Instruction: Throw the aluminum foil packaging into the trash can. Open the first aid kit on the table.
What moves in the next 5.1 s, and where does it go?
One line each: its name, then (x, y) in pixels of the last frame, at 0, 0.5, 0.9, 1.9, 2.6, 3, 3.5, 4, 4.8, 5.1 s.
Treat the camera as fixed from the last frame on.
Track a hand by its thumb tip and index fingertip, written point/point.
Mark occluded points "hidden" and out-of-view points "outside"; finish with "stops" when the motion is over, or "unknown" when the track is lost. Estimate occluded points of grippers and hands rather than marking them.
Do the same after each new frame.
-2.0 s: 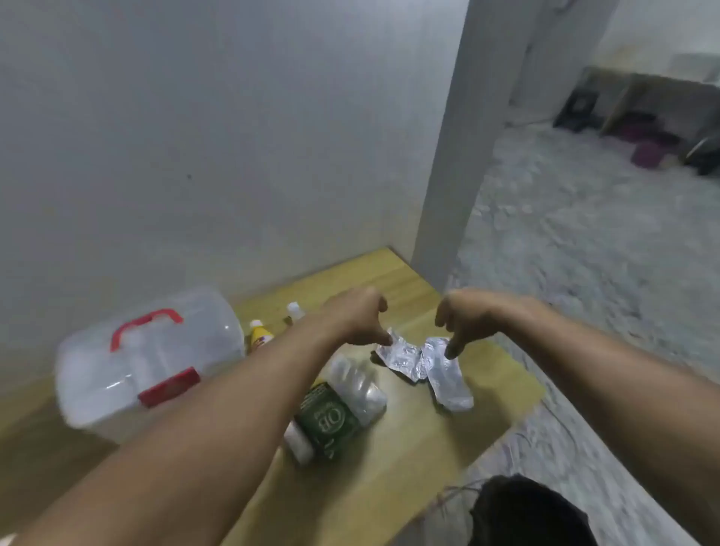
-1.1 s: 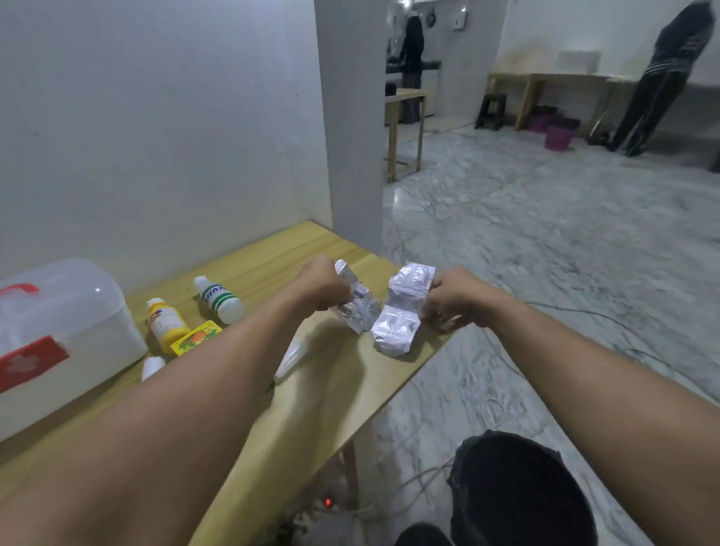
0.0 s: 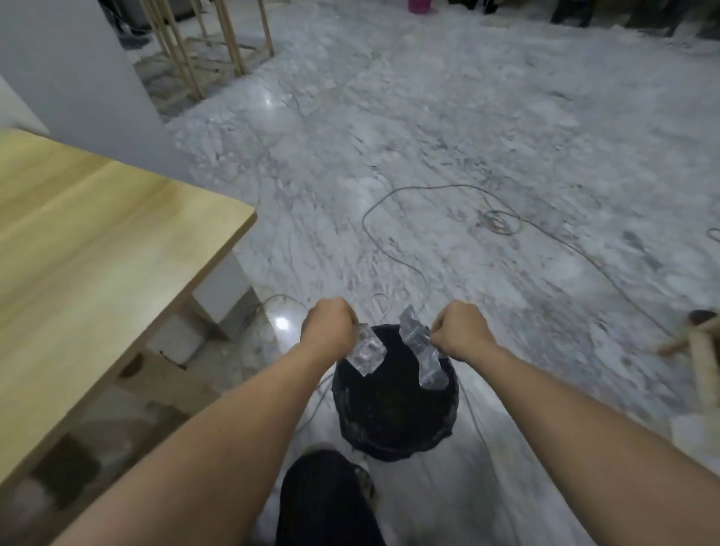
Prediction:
crumpled silver foil packaging: (367, 350) (370, 366) (375, 403) hidden hidden hidden hidden hidden hidden hidden
silver foil strip packaging: (423, 349) (408, 375) (395, 401) hidden hidden hidden hidden hidden hidden hidden
left hand: (344, 330)/(356, 336) (357, 358)/(365, 358) (359, 337)/(353, 325) outside unknown
right hand: (443, 337)/(437, 343) (423, 366)/(417, 370) (416, 343)/(410, 342) outside unknown

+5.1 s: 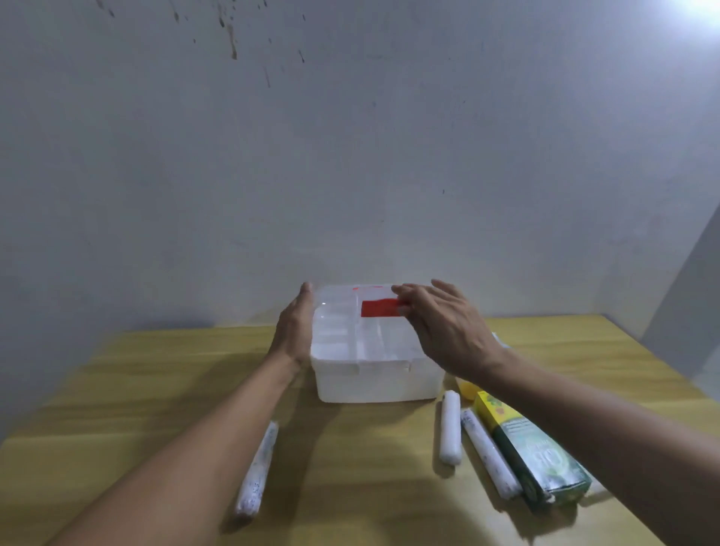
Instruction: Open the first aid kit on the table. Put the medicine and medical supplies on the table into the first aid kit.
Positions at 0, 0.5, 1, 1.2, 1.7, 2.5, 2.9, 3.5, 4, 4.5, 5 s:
clear first aid kit with red handle: (375, 347) (383, 330) stops
green and yellow medicine box: (531, 450) (531, 450) (531, 450) (531, 450) (531, 450) (455, 303) (423, 315) (401, 346) (397, 349) (403, 352) (403, 352)
flat clear plastic packet: (594, 486) (594, 486) (594, 486) (594, 486) (594, 486) (594, 486) (594, 486) (594, 486) (594, 486) (594, 486) (592, 458)
left hand: (311, 282)/(338, 296) (338, 309)/(320, 303) (346, 317)/(324, 309) (348, 315)/(337, 295) (377, 332)/(354, 300) (369, 330)/(349, 301) (360, 327)/(349, 301) (361, 328)/(349, 300) (360, 328)/(349, 300) (368, 333)/(360, 304) (362, 329)/(352, 302)
right hand: (402, 306)/(400, 296) (394, 202)/(408, 211) (411, 228)/(419, 212) (423, 245)/(438, 222) (496, 424)/(511, 394) (434, 285)/(453, 266) (403, 294)/(440, 269) (417, 327)/(420, 328) (399, 358)/(403, 343) (457, 316)/(450, 307) (536, 444)/(554, 415)

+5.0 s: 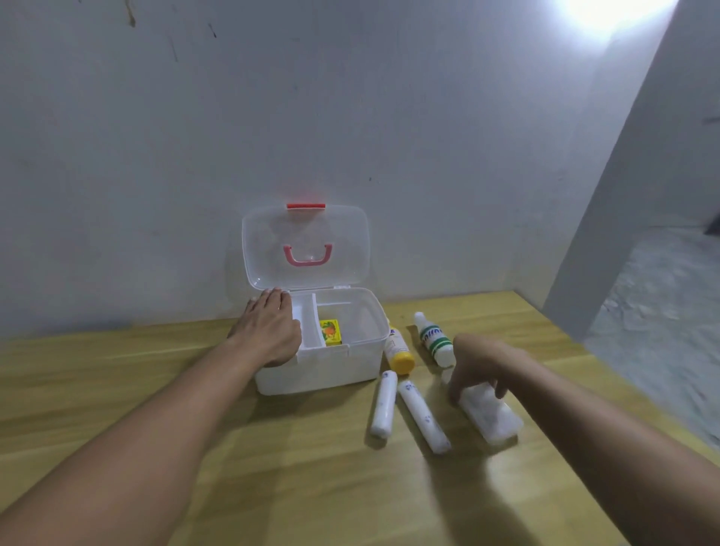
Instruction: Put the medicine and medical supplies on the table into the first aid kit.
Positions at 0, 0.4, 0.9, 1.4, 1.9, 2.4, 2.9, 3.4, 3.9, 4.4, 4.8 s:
flat clear plastic packet: (487, 409) (382, 297) (345, 321) (333, 327) (326, 327) (326, 327) (326, 327) hidden hidden hidden hidden
white bottle with green label: (434, 340) (434, 340) (434, 340) (434, 340) (434, 340) (432, 340) (356, 277) (342, 320) (340, 320) (346, 316) (345, 310)
right hand: (453, 407)/(468, 379) (364, 272)/(392, 273) (362, 299)/(361, 306) (345, 326)/(342, 322) (372, 289)/(365, 295) (428, 339)/(439, 324) (352, 289)/(358, 243) (344, 310)/(344, 275) (330, 339)/(331, 324) (342, 318)/(342, 301) (394, 333)/(403, 345)

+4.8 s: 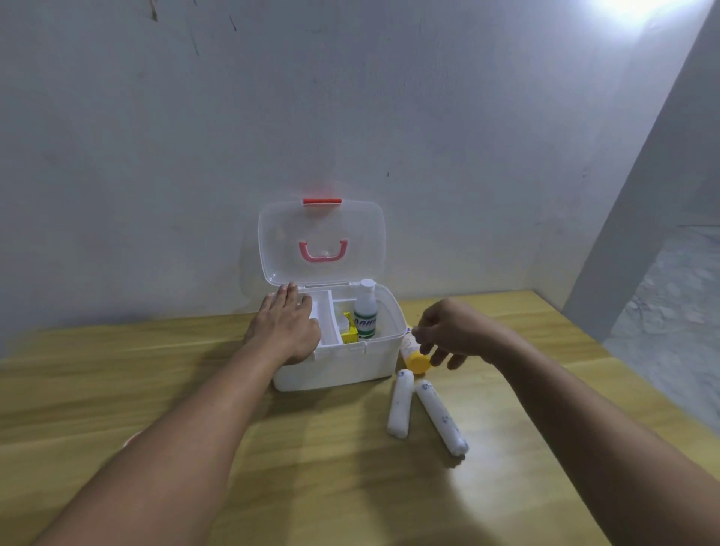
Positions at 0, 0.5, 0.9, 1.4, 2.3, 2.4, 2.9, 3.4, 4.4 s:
yellow bottle with white cap: (414, 353) (414, 353) (414, 353) (412, 353) (375, 316) stops
pair of long white gauze rolls: (421, 411) (421, 411) (410, 417) (409, 413) (409, 413) (409, 413) (409, 413) (391, 416) (377, 327)
right hand: (412, 332)/(421, 344) (421, 388)/(422, 378) (408, 395)/(404, 375) (401, 343)/(421, 340) (372, 318)/(369, 294) (375, 314)/(370, 295) (413, 392)/(423, 382) (378, 391)/(398, 387) (370, 321)/(372, 315)

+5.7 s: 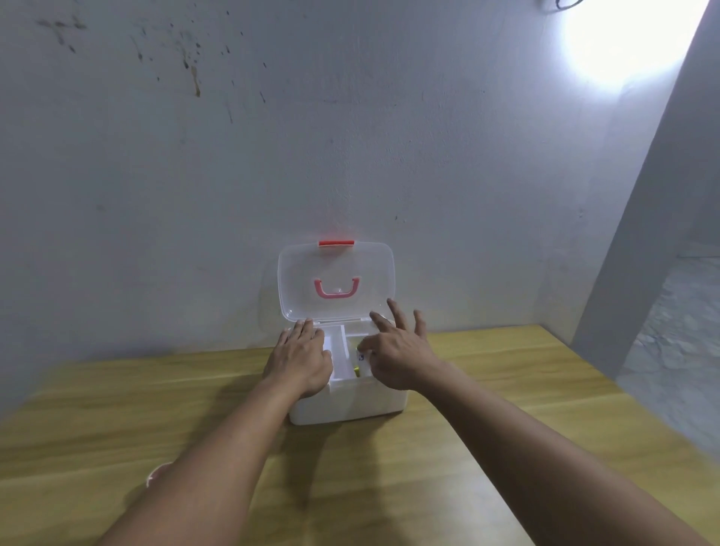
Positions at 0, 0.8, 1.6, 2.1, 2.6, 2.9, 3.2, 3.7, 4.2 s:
pair of long white gauze rolls: (366, 361) (381, 367) hidden hidden hidden hidden hidden hidden hidden
long and short white bandage rolls: hidden hidden (217, 483) (217, 483) (217, 483) (217, 483) (214, 484) (249, 458) (298, 335)
left hand: (324, 345)/(318, 322) (326, 346)/(318, 323) (275, 350)/(275, 351) (218, 425)/(209, 403) (247, 459)/(222, 425) (197, 468)/(209, 440) (200, 483)/(211, 443) (239, 454)/(233, 468) (295, 336)/(300, 336)
right hand: (369, 352)/(356, 348) (386, 357)/(376, 357) (365, 345)/(374, 315) stops

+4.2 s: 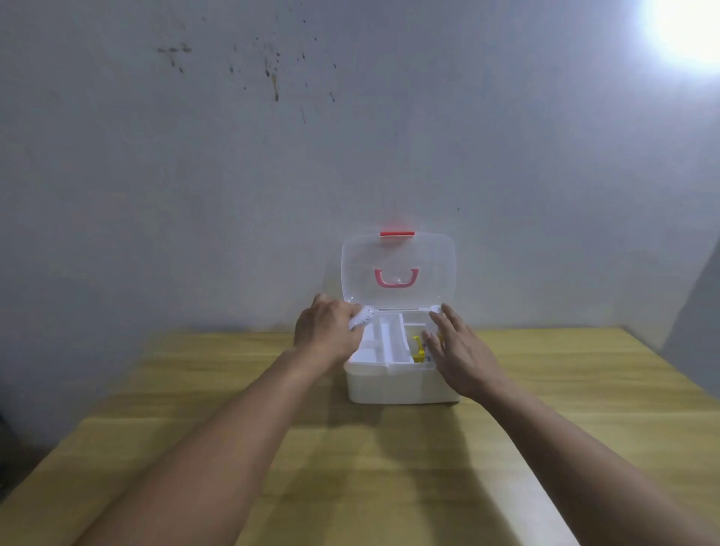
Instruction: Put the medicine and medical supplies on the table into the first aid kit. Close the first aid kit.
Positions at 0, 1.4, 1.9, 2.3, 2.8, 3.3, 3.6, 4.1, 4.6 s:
long and short white bandage rolls: (360, 319) (396, 340) (389, 336) stops
red and white medical tape rolls: (241, 449) (241, 449) (241, 449) (248, 440) (367, 327) (378, 336) (375, 344) stops
left hand: (357, 319)/(362, 320) (396, 327)/(388, 304) (283, 430)/(271, 400) (266, 443)/(274, 416) (375, 338)/(382, 310) (377, 334)/(383, 325) (378, 336)/(380, 320) (373, 314)/(363, 295) (347, 244)/(369, 256)
right hand: (425, 330)/(432, 310) (425, 330)/(430, 308) (427, 331)/(432, 311) (426, 331)/(431, 314) (425, 331)/(430, 311) (425, 331)/(429, 310) (425, 331)/(429, 311) (424, 331)/(431, 307) (450, 300)/(463, 293)

